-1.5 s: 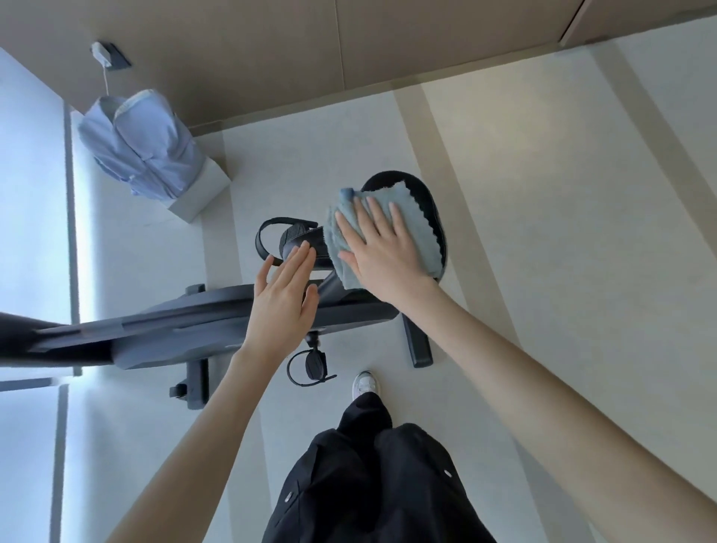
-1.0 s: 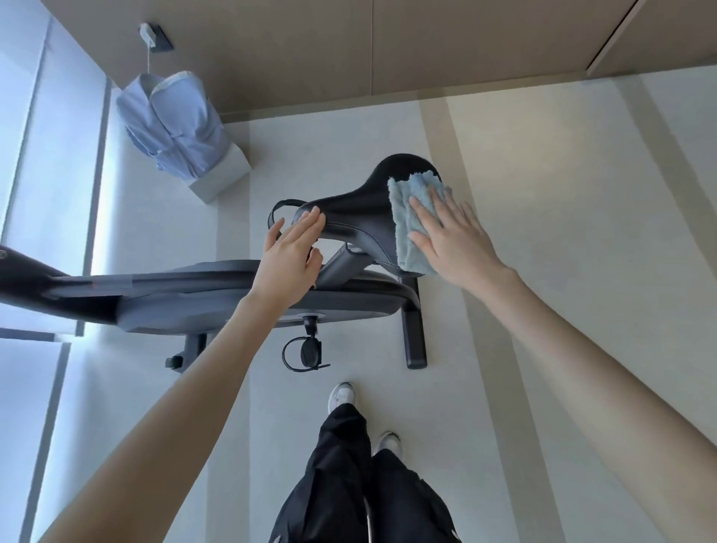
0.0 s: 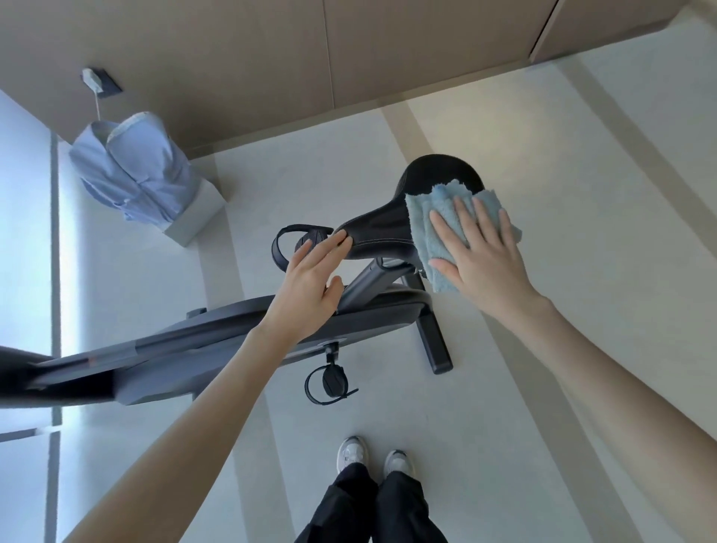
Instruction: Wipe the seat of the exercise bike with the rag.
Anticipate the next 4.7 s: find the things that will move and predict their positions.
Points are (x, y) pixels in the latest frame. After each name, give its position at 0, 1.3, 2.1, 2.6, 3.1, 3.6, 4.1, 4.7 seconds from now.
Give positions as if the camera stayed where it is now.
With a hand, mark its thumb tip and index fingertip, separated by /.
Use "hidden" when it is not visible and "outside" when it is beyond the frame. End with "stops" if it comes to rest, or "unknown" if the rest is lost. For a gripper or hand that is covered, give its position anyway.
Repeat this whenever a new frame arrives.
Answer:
light blue rag: (457, 233) (452, 247) (430, 233) (459, 250) (476, 237) (474, 199) (462, 187) (471, 185)
left hand: (332, 274)/(346, 239) (349, 279)/(356, 240) (355, 278)/(357, 238) (394, 269)/(393, 232) (422, 240)/(426, 205) (443, 238)/(431, 215) stops
right hand: (436, 257)/(440, 213) (428, 259)/(436, 218) (380, 252)/(387, 196) (448, 274)/(441, 237) (472, 231)/(485, 207) (475, 198)/(470, 172) (463, 186)/(453, 161) (480, 198)/(462, 165)

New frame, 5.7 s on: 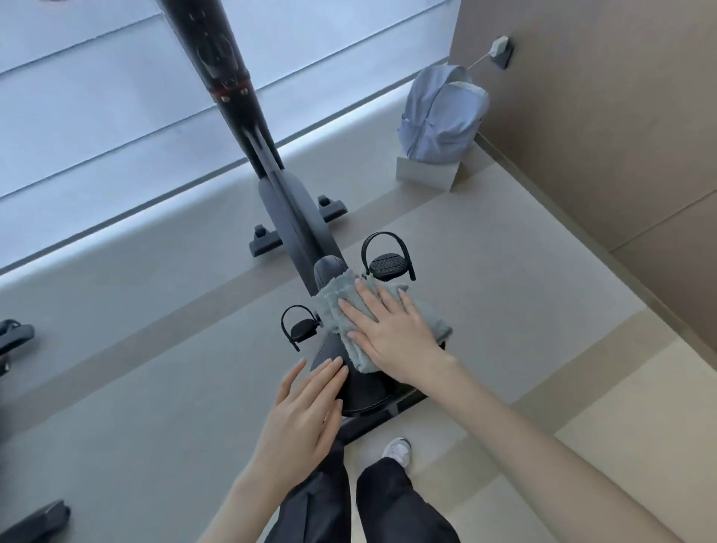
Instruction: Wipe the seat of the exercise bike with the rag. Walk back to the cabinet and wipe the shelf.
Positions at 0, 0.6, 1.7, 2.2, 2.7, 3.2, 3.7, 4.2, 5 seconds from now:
light blue rag: (375, 319) (349, 292) (344, 291) (380, 366) (378, 303) (398, 348) (489, 373) outside hidden
left hand: (339, 398)/(346, 370) (311, 373)/(316, 347) (266, 393)/(267, 361) (308, 397)/(310, 365) (343, 389)/(336, 351) (320, 399)/(324, 369) (403, 367)/(421, 337) outside unknown
right hand: (351, 326)/(342, 291) (316, 319)/(314, 304) (306, 312)/(307, 299) (368, 400)/(356, 366) (350, 303)/(359, 270) (389, 369)/(385, 348) (479, 397)/(487, 369) outside unknown

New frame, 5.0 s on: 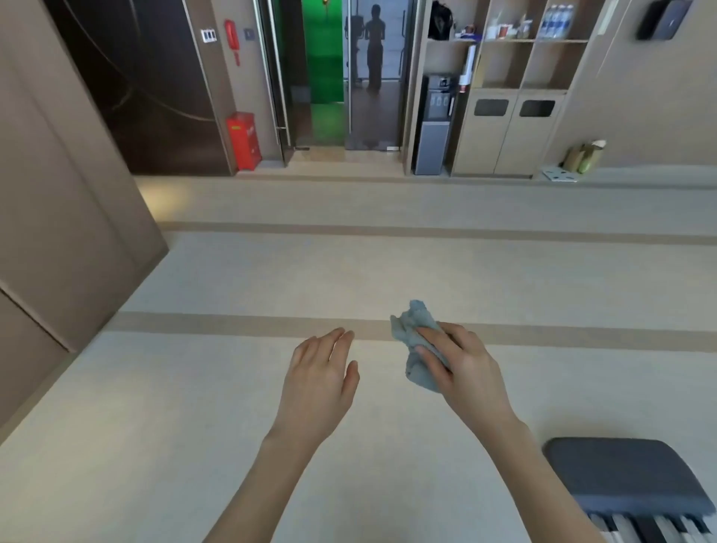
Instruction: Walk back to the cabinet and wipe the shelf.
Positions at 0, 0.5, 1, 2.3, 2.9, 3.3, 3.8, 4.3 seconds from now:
light blue rag: (421, 345) (472, 244) (459, 163) (477, 105) (483, 90) (496, 79) (501, 77) (504, 70)
left hand: (348, 370)/(345, 340) (421, 254)/(421, 239) (425, 171)/(426, 163) (456, 112)/(457, 108) (468, 94)/(469, 92) (483, 81)/(483, 79) (488, 81)/(489, 78) (492, 74)/(493, 72)
right hand: (423, 349)/(419, 331) (473, 246)/(472, 237) (460, 163)/(460, 159) (477, 105)/(478, 104) (484, 90)/(484, 89) (497, 78)/(497, 78) (502, 77)/(502, 76) (504, 70)/(504, 69)

